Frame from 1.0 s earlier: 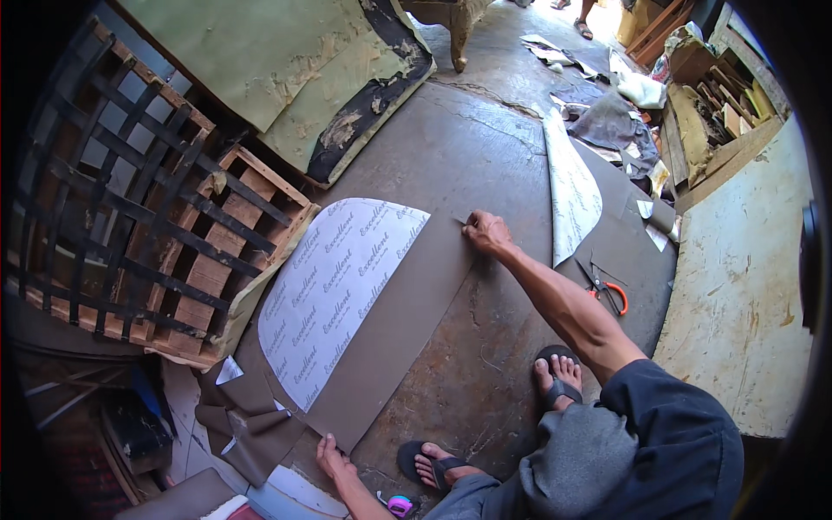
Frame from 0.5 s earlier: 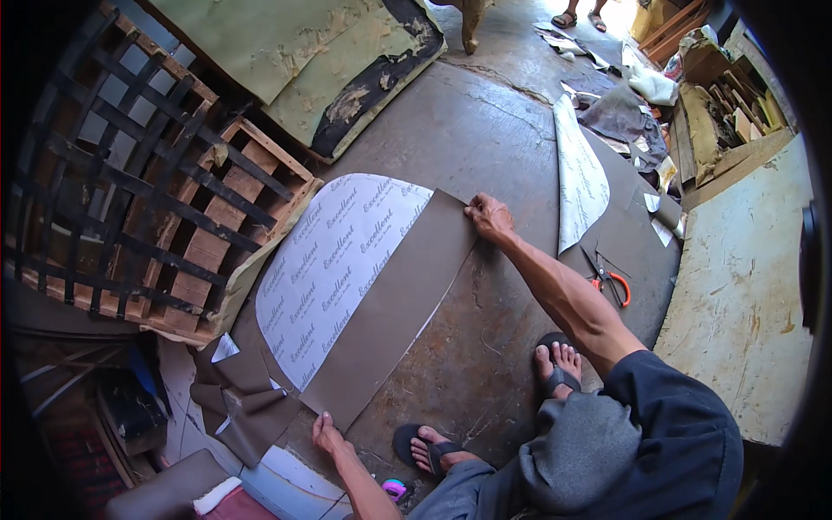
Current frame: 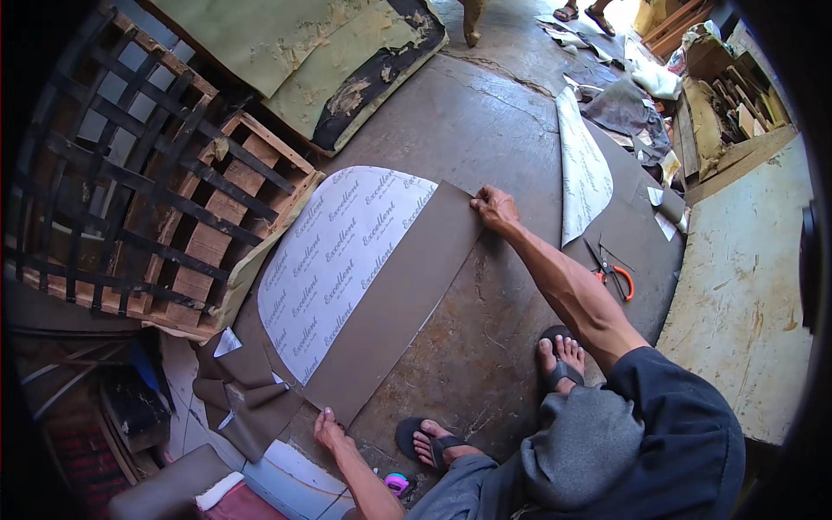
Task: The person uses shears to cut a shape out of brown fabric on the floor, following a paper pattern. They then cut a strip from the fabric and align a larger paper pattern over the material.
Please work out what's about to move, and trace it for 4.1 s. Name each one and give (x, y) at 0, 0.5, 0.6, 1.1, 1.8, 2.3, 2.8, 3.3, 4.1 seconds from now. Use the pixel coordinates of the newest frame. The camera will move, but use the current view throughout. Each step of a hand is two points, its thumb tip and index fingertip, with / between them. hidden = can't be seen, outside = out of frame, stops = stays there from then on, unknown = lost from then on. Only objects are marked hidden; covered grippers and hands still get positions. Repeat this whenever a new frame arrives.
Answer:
brown fabric strip: (398, 304) (398, 304) (400, 303) (396, 300) (411, 292) stops
orange-handled shears: (610, 272) (610, 272) (610, 272) (610, 272) (606, 278) (601, 291) (574, 292) (457, 315) (429, 317)
left hand: (325, 403)/(324, 404) (327, 404)/(326, 405) (329, 402)/(327, 403) (336, 400)/(330, 402) (413, 294)/(413, 277) (464, 266)/(454, 247) (454, 259)/(450, 253) (445, 261)/(450, 251) (429, 303)/(440, 269)
right hand: (471, 197)/(478, 196) (471, 198)/(477, 197) (473, 197)/(480, 197) (476, 197)/(483, 195) (602, 290)/(608, 274) (602, 295)/(608, 295) (571, 301)/(584, 297) (450, 318)/(463, 334) (416, 322)/(427, 341)

